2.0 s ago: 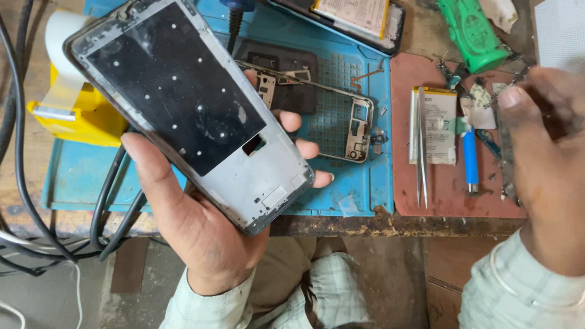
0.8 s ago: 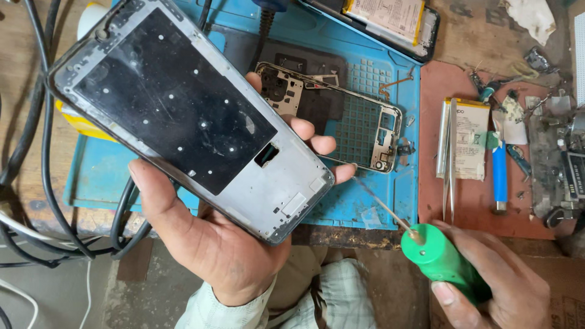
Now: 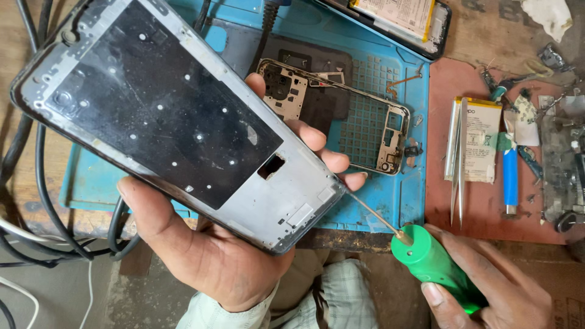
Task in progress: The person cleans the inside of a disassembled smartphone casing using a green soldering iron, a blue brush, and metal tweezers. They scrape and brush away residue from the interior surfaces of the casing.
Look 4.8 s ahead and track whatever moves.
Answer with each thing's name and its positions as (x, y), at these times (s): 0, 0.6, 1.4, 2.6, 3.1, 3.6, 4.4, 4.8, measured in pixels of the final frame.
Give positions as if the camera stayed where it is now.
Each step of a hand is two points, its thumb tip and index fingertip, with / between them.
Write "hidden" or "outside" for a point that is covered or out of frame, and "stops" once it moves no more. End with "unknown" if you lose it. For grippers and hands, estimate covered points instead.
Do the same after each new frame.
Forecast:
grey phone chassis with black sheet: (183, 128) (196, 136) (240, 147) (207, 154) (212, 151) (202, 149) (237, 169) (245, 172)
left hand: (101, 190)/(254, 101) (121, 193)/(274, 115) (133, 181)/(272, 110) (200, 205)/(271, 118) (207, 205)/(289, 125) (179, 203)/(269, 122) (217, 222)/(307, 142) (226, 222)/(311, 148)
right hand: (432, 277)/(438, 230) (432, 281)/(437, 232) (434, 282)/(433, 233) (426, 284)/(432, 240) stops

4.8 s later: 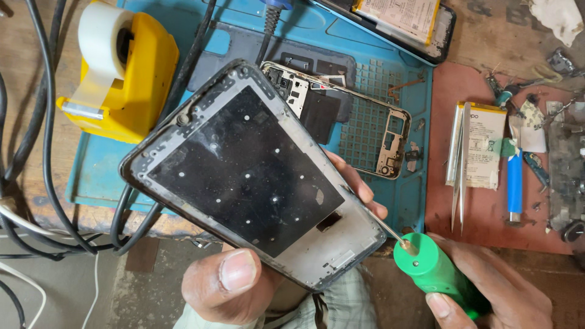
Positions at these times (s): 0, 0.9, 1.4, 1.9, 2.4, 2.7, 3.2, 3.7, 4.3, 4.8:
grey phone chassis with black sheet: (260, 183) (272, 185) (283, 187) (290, 188) (302, 193) (304, 196) (297, 191) (307, 195) (309, 205) (295, 208)
left hand: (244, 253)/(327, 152) (234, 264)/(331, 181) (228, 276)/(327, 192) (264, 265)/(339, 188) (310, 252)/(362, 191) (310, 251)/(349, 190) (330, 243)/(353, 177) (377, 272)/(378, 200) (369, 276)/(381, 220) (370, 272)/(371, 210)

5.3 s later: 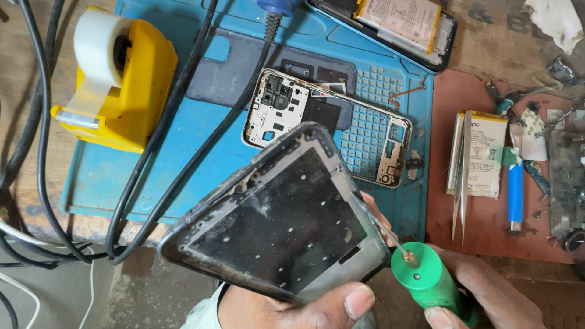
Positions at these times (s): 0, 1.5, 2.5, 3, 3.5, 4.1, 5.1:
grey phone chassis with black sheet: (288, 227) (241, 301) (250, 301) (257, 304) (250, 297) (252, 295) (265, 313)
green electric tool with metal tip: (427, 281) (401, 288) (459, 272) (453, 269) (453, 268) (455, 267) (443, 269)
left hand: (370, 278)/(347, 189) outside/(308, 175) (160, 249)/(334, 229) (178, 256)/(348, 227) (165, 253)/(328, 218) (170, 252)/(327, 223) (206, 265)/(352, 216)
right hand: (427, 297)/(433, 252) (403, 303)/(399, 252) (448, 292)/(469, 244) (442, 292)/(464, 243) (443, 292)/(465, 241) (446, 290)/(469, 240) (440, 295)/(460, 242)

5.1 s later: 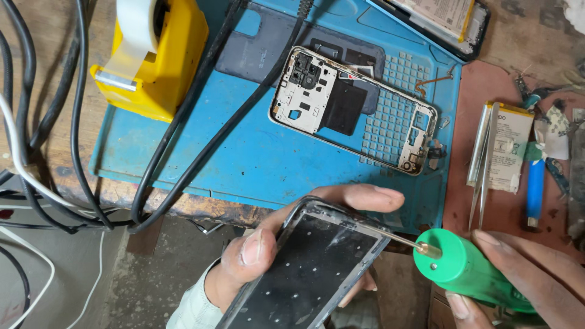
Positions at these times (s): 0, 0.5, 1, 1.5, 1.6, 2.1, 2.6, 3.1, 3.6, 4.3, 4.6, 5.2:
grey phone chassis with black sheet: (302, 279) (302, 284) (296, 285) (294, 283) (294, 283) (285, 291) (287, 292) (287, 293) (281, 311) outside (307, 171) (218, 116)
green electric tool with metal tip: (462, 267) (470, 261) (489, 261) (494, 259) (494, 259) (506, 263) (510, 260) (524, 252) (563, 212) (488, 263) (565, 258) (420, 277)
left hand: (261, 220)/(386, 199) (268, 221)/(382, 215) (264, 223)/(390, 223) (265, 225)/(391, 219) (266, 225)/(391, 222) (277, 226)/(387, 232) (282, 227)/(390, 231) (288, 230)/(391, 231) (289, 248)/(379, 254) (400, 277)/(426, 256) (218, 195)/(368, 184) (145, 176)/(291, 90)
right hand: (455, 292)/(483, 241) (459, 283)/(489, 232) (467, 278)/(505, 228) (469, 272)/(513, 225) (468, 271)/(514, 224) (472, 268)/(522, 221) (477, 267)/(532, 223) (492, 264)/(555, 226) (527, 249)/(564, 216) (432, 288)/(444, 232) (484, 252)/(516, 208) (424, 293)/(445, 235)

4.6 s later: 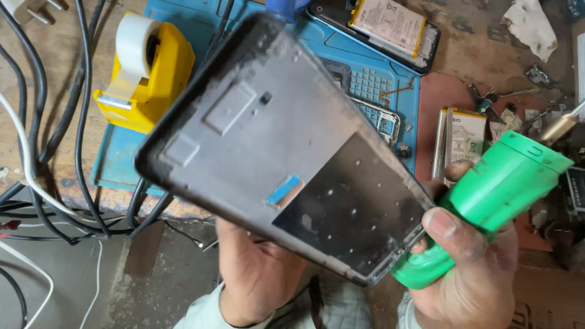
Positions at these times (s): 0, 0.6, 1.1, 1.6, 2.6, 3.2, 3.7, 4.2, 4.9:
grey phone chassis with black sheet: (288, 160) (212, 116) (166, 121) (167, 112) (211, 102) (204, 104) (225, 106) (325, 240) (330, 241)
green electric tool with metal tip: (484, 201) (403, 252) (393, 248) (415, 243) (428, 234) (520, 68) (512, 51) stops
metal tweezers: (448, 151) (448, 151) (448, 151) (448, 151) (448, 151) (448, 151) (448, 151) (511, 187) (378, 178)
left hand: (214, 180)/(338, 166) (154, 166)/(269, 93) (125, 180)/(222, 91) (128, 174)/(203, 79) (154, 156)/(258, 96) (151, 154)/(263, 100) (165, 147)/(285, 92) (272, 221)/(349, 213) (287, 223)/(350, 235)
right hand: (439, 217)/(462, 180) (404, 271)/(418, 218) (384, 263)/(404, 218) (403, 255)/(423, 211) (415, 244)/(438, 205) (511, 91)/(550, 58) (447, 196)/(465, 183) (477, 198)/(478, 197) (320, 160)/(331, 143)

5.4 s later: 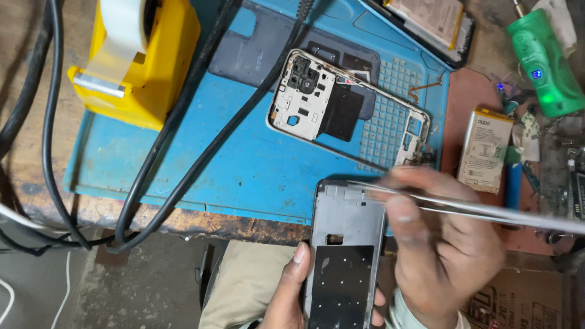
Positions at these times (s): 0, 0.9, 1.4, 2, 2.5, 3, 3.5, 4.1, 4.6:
grey phone chassis with black sheet: (344, 265) (347, 293) (337, 288) (339, 289) (332, 292) (326, 295) (321, 299) (335, 295) (334, 292)
metal tweezers: (471, 210) (470, 196) stops
blue-handled brush: (514, 186) outside (517, 247) (450, 267) (443, 265) (373, 282) (366, 290) (394, 246) (403, 245)
left hand: (293, 252)/(359, 256) (293, 258)/(378, 258) (290, 258)/(367, 260) (290, 253)/(370, 252) (286, 254)/(363, 249) (290, 266)/(330, 245) (289, 262)/(325, 239) (293, 253)/(362, 261) (290, 261)/(359, 268)
right hand: (402, 193)/(409, 171) (558, 227)/(563, 222) (525, 252)/(518, 226) (373, 243)/(399, 230) (367, 245)/(399, 228) (328, 248)/(348, 231) (328, 260)/(346, 251) (337, 237)/(366, 216) (334, 230)/(371, 212)

